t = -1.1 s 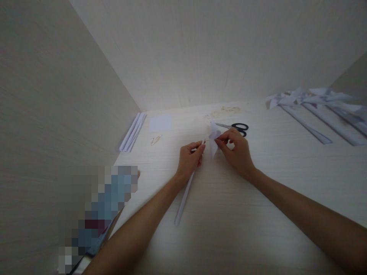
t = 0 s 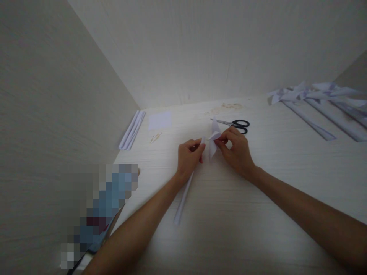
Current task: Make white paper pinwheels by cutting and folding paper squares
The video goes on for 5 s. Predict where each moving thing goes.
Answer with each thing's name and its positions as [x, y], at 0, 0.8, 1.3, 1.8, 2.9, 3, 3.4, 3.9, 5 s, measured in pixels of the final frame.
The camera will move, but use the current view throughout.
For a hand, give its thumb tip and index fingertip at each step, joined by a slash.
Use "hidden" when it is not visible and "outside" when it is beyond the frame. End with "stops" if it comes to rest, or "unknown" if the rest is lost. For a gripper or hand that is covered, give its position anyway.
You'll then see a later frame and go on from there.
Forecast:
left hand: [205, 144]/[207, 140] [206, 145]/[209, 147] [206, 145]/[207, 147] [204, 150]/[204, 157] [205, 149]/[203, 161] [205, 149]/[202, 161] stops

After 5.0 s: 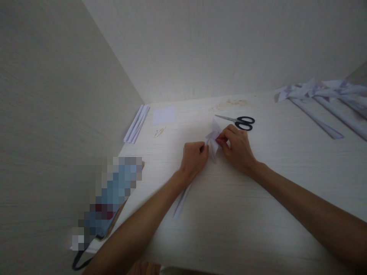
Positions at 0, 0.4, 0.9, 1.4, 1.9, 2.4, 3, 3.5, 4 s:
left hand: [208, 146]/[203, 156] [208, 146]/[204, 156] [208, 146]/[204, 156] [209, 144]/[207, 156] [209, 145]/[207, 157] [210, 141]/[214, 145] [209, 141]/[212, 150] stops

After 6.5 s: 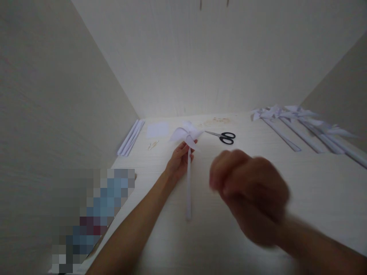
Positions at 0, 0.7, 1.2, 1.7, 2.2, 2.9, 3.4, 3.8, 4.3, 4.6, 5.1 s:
white paper pinwheel head: [188, 134] [183, 134] [177, 128] [191, 127] [193, 126] [192, 126] [190, 125] [182, 123] [187, 121] [184, 120] [184, 121]
rolled white paper stick: [189, 178] [204, 164] [200, 158] [201, 164] [200, 165] [200, 164] [200, 163] [197, 158] stops
left hand: [191, 146]/[191, 141] [197, 146]/[201, 144] [195, 145]/[199, 149] [200, 149]/[203, 153] [201, 150]/[204, 155] [199, 148]/[204, 152] [199, 148]/[202, 153] [194, 145]/[198, 147] [198, 150]/[202, 149] [197, 148]/[200, 150] [197, 149]/[199, 151]

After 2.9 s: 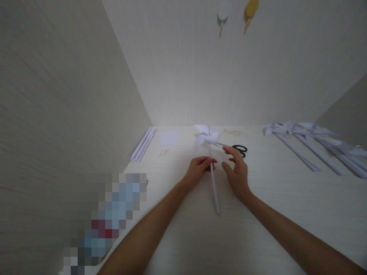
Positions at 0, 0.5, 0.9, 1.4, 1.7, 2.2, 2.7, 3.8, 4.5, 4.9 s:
white paper pinwheel head: [207, 136] [206, 135] [197, 132] [202, 131] [200, 130] [199, 131] [200, 126] [200, 128] [208, 127] [201, 124]
rolled white paper stick: [213, 175] [214, 174] [210, 168] [212, 167] [211, 167] [211, 167] [208, 161] stops
left hand: [213, 159]/[217, 163] [213, 159]/[215, 163] [208, 155]/[211, 157] [212, 160]/[214, 159] [211, 158]/[213, 160] [211, 159]/[212, 162] [211, 160]/[214, 156] [210, 157]/[214, 156] [214, 162]/[215, 158] [212, 162]/[212, 157]
right hand: [224, 163]/[223, 148] [214, 169]/[208, 157] [209, 169]/[215, 172] [210, 169]/[217, 174] [209, 168]/[216, 174] [207, 169]/[213, 178] [207, 169]/[208, 175] [206, 171]/[206, 172] [204, 174]/[212, 172] [205, 171]/[208, 175]

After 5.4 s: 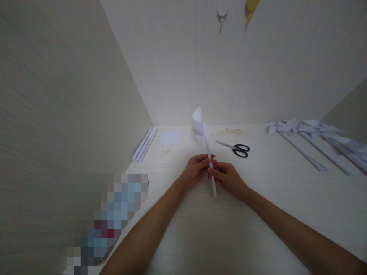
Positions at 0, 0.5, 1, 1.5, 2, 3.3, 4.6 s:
white paper pinwheel head: [198, 125] [208, 124] [206, 125] [199, 126] [199, 126] [329, 134] [317, 143]
rolled white paper stick: [210, 161] [211, 161] [208, 161] [208, 161] [209, 162] outside [362, 171]
left hand: [212, 160]/[215, 157] [213, 160]/[216, 160] [213, 163]/[212, 159] [211, 158]/[213, 158] [212, 159]/[214, 157] [206, 158]/[207, 156] [207, 160]/[208, 158]
right hand: [207, 170]/[210, 175] [207, 171]/[211, 174] [205, 174]/[208, 176] [206, 170]/[208, 171] [208, 170]/[210, 176] outside outside

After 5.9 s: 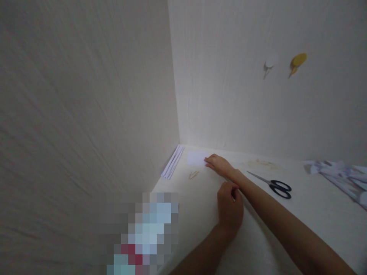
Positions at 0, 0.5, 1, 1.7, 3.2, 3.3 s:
right hand: [206, 164]/[205, 162] [205, 163]/[207, 165] [190, 165]/[191, 163] [194, 160]/[193, 162] [197, 159]/[197, 161] [197, 160]/[197, 162]

